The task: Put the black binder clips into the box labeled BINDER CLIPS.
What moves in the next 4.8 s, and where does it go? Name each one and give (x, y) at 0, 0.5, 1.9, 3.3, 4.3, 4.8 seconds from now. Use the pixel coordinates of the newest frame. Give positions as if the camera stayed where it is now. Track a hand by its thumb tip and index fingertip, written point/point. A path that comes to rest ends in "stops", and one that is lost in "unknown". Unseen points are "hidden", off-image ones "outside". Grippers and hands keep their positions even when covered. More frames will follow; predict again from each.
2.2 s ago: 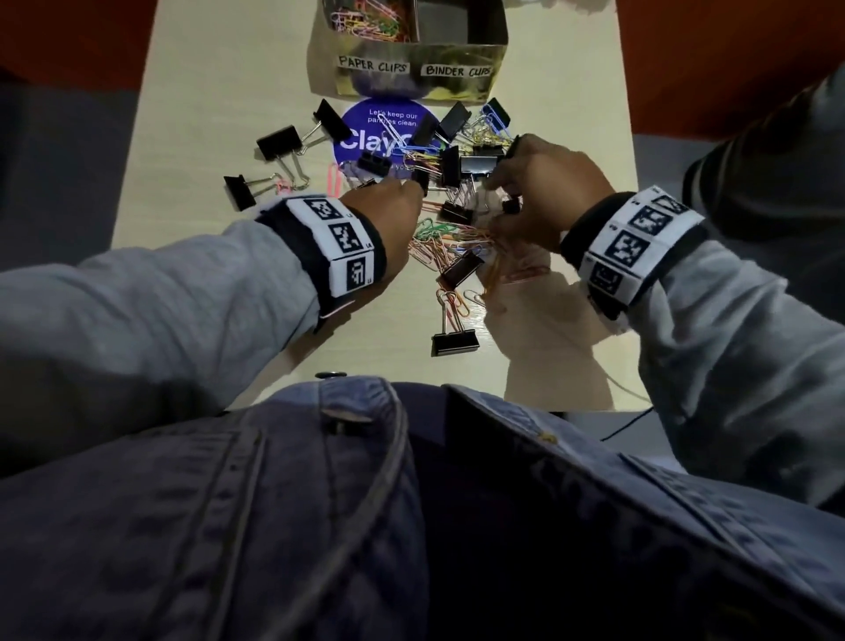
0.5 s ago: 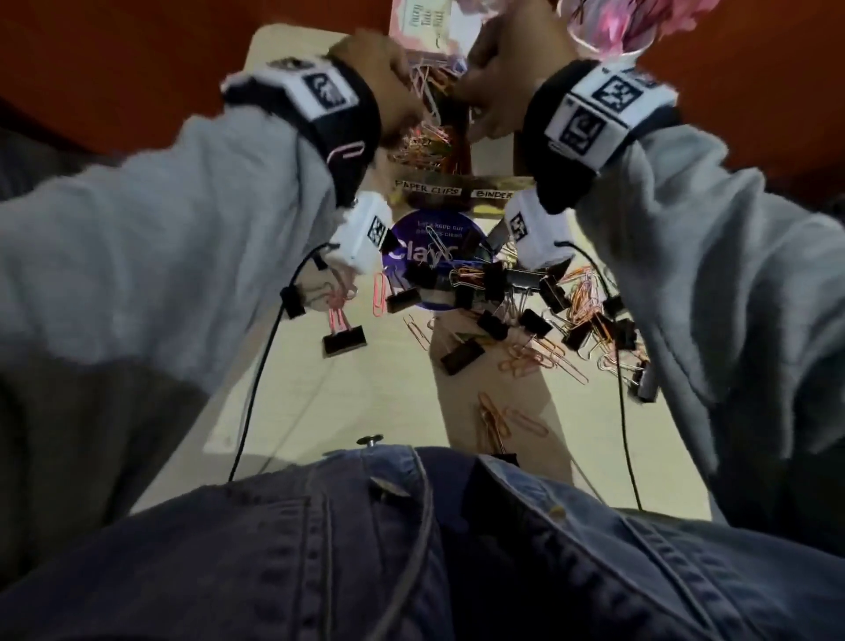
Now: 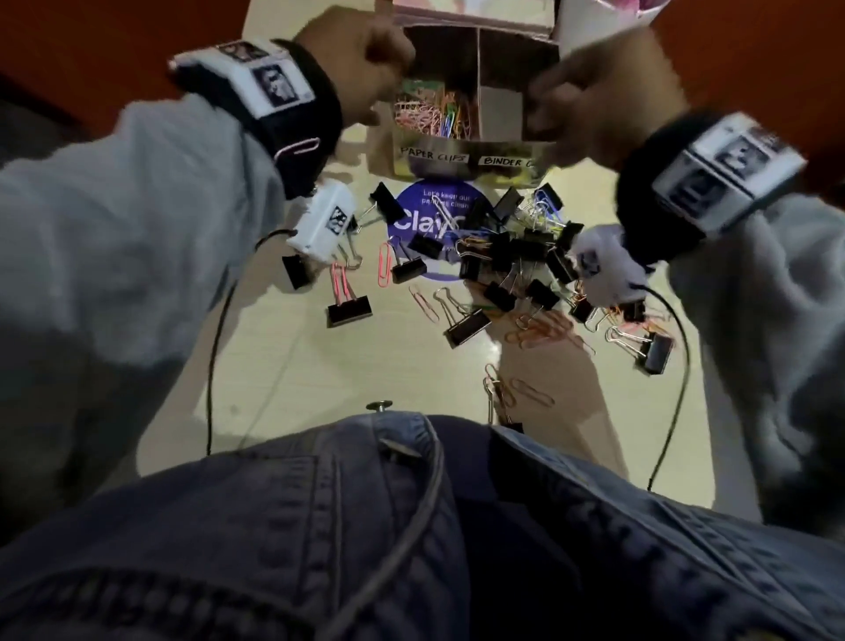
pink paper clips: (341, 284) (361, 296) (417, 283) hidden hidden hidden
bunch of orange paper clips: (535, 332) (530, 326) hidden (519, 340) hidden hidden
black binder clip: (349, 312) (378, 300) (417, 324) stops
left hand: (387, 77)/(413, 53) (347, 283)/(357, 275) (408, 274)/(413, 265) (493, 339)/(492, 306) (481, 209)/(502, 207) (443, 121)/(457, 92)
right hand: (542, 92)/(532, 90) (556, 355)/(559, 337) (485, 339)/(487, 316) (543, 356)/(541, 333) (525, 348)/(532, 338) (527, 261)/(524, 258)

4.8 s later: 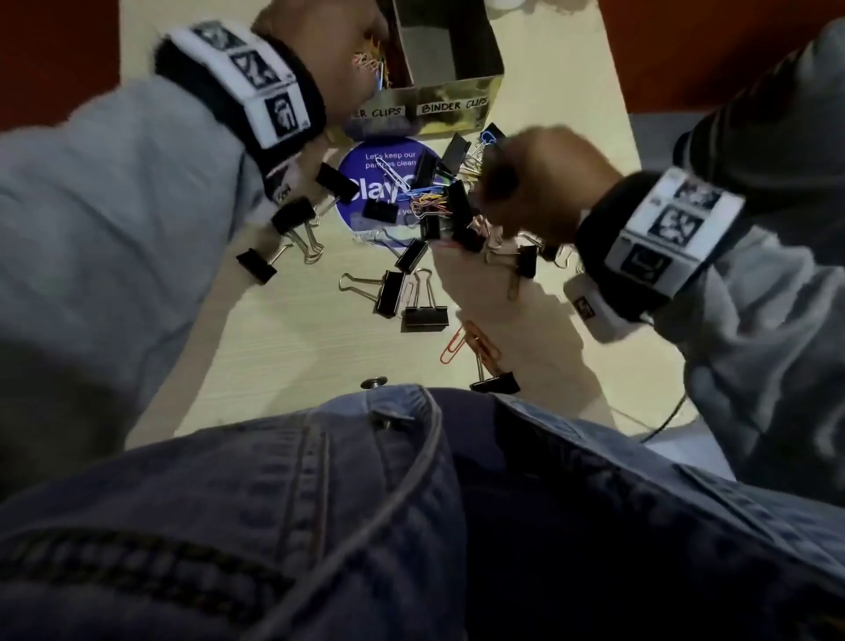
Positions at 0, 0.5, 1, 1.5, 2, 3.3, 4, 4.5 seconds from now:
bunch of blue and yellow paper clips: (429, 204) (429, 204) (429, 204) (429, 204) (429, 204) (433, 197) (448, 206) (459, 212)
black binder clip: (389, 293) (386, 298) (381, 304) (376, 312) (383, 323) stops
black binder clip: (425, 319) (425, 319) (428, 329) (385, 385) hidden (371, 375) stops

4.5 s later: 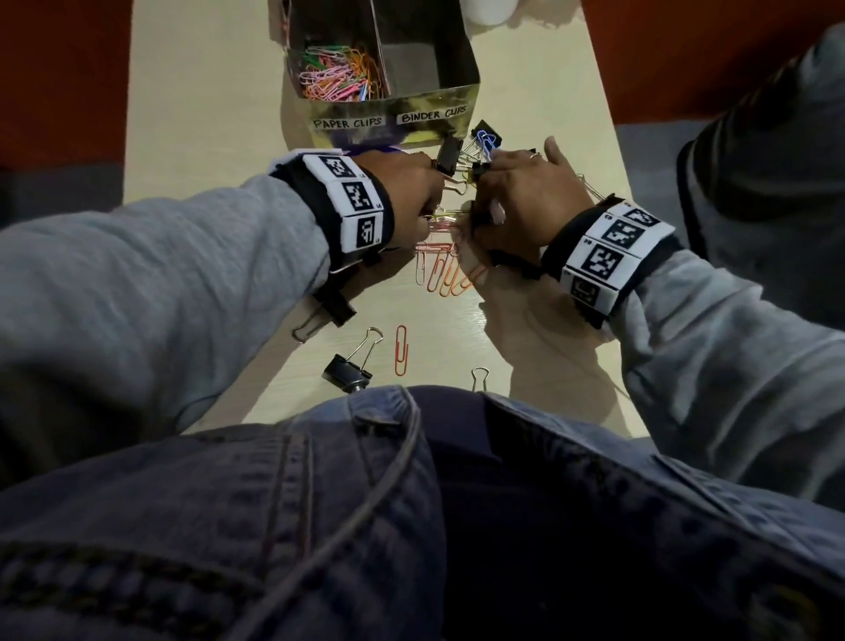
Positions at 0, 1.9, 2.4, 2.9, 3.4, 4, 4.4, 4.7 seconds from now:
bunch of orange and pink paper clips: hidden (544, 186) (495, 201) (480, 203) (449, 35) (330, 67) hidden hidden
left hand: (427, 218)/(431, 201) (479, 176)/(481, 168) (411, 241)/(402, 213) (395, 255)/(405, 250) (409, 323)/(425, 259) (375, 306)/(400, 251) (373, 310)/(409, 265) (397, 311)/(448, 289)
right hand: (478, 218)/(482, 205) (517, 239)/(554, 208) (479, 226)/(514, 213) (485, 214)/(482, 214) (434, 30)/(442, 38) (362, 42)/(354, 49) (482, 301)/(474, 277) (479, 322)/(463, 308)

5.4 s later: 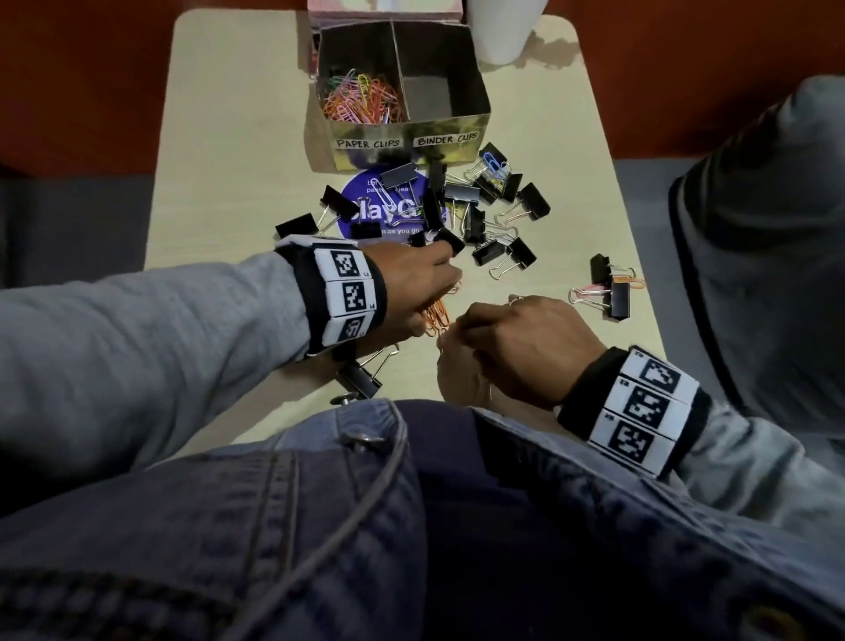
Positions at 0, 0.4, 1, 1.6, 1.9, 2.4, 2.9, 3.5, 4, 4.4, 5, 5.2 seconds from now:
red paper clip: hidden hidden hidden (401, 289) (401, 289) (401, 289) (411, 292) (419, 294) (420, 286) hidden hidden hidden
blue paper clips: (494, 164) (494, 164) (494, 164) (494, 164) (494, 164) (494, 164) (494, 164) (499, 184) (502, 199) (504, 175) (507, 131) (509, 115)
black binder clip: (619, 300) (619, 300) (588, 310) (553, 321) (533, 328) stops
left hand: (428, 320)/(458, 270) (419, 316)/(441, 299) (394, 278)/(409, 264) unknown
right hand: (478, 357)/(453, 352) (469, 371)/(433, 334) (550, 313)/(551, 255) unknown

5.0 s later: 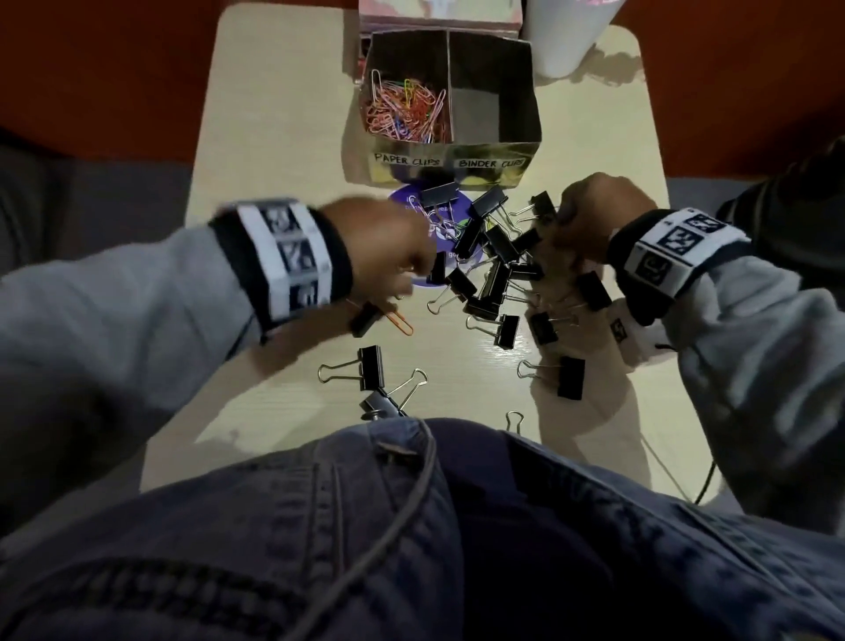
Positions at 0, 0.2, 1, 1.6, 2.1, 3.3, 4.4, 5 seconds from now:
blue paper clips: (560, 157) (563, 141) (421, 121) (421, 121) (421, 121) (421, 121) (421, 121) hidden
black binder clip: (488, 202) (488, 202) (488, 202) (486, 204) (506, 205) (535, 203) stops
left hand: (415, 285)/(422, 276) (405, 315)/(413, 317) (441, 198)/(475, 198) (457, 233)/(462, 219) (458, 241)/(445, 237) (476, 199)/(474, 204) (495, 244)/(484, 238) (424, 117)/(416, 102)
right hand: (558, 236)/(564, 233) (553, 169)/(557, 165) (509, 279)/(490, 238) (499, 256)/(483, 211) (508, 249)/(513, 235) (512, 225)/(516, 224) (549, 236)/(544, 236) (568, 232)/(573, 185)

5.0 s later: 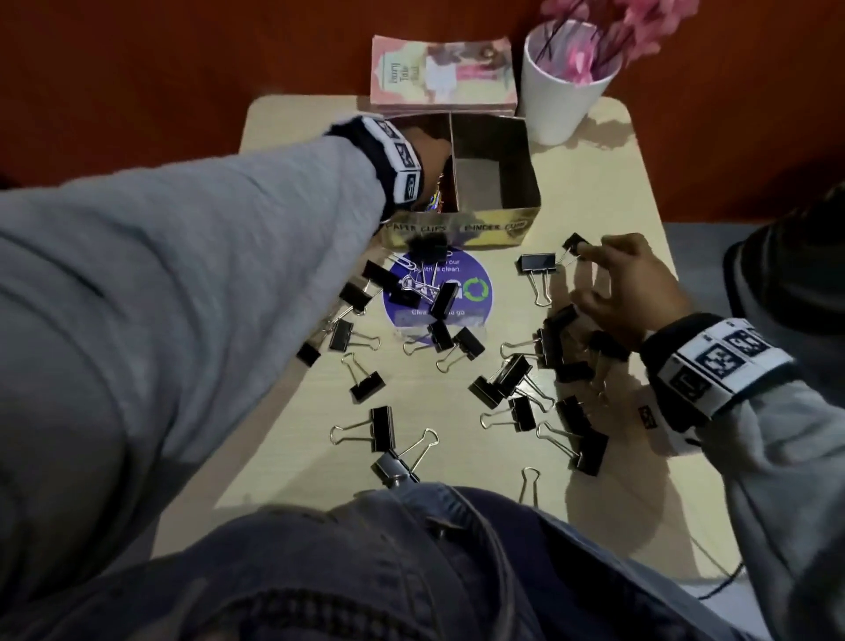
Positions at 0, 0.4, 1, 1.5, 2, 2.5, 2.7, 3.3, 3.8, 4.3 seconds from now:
white paper clips: (422, 278) (422, 278) (422, 278) (422, 278) (422, 278) hidden hidden hidden hidden (472, 250)
black binder clip: (536, 263) (533, 256) (516, 280) (478, 286) (481, 294) (515, 286) (511, 282) (517, 282) (519, 286) (520, 290)
left hand: (431, 187)/(423, 173) (400, 165)/(400, 153) (397, 258)/(395, 252) (420, 283)/(424, 277) (408, 289)/(405, 286) (468, 264)/(473, 254) (462, 266)/(463, 259) (430, 259)/(462, 254) (429, 275)/(430, 269) (462, 227)/(452, 231)
right hand: (574, 288)/(576, 244) (528, 268)/(534, 245) (513, 287)/(518, 265) (480, 298)/(460, 255) (488, 289)/(475, 266) (511, 292)/(513, 280) (512, 289)/(516, 272) (524, 290)/(516, 272) stops

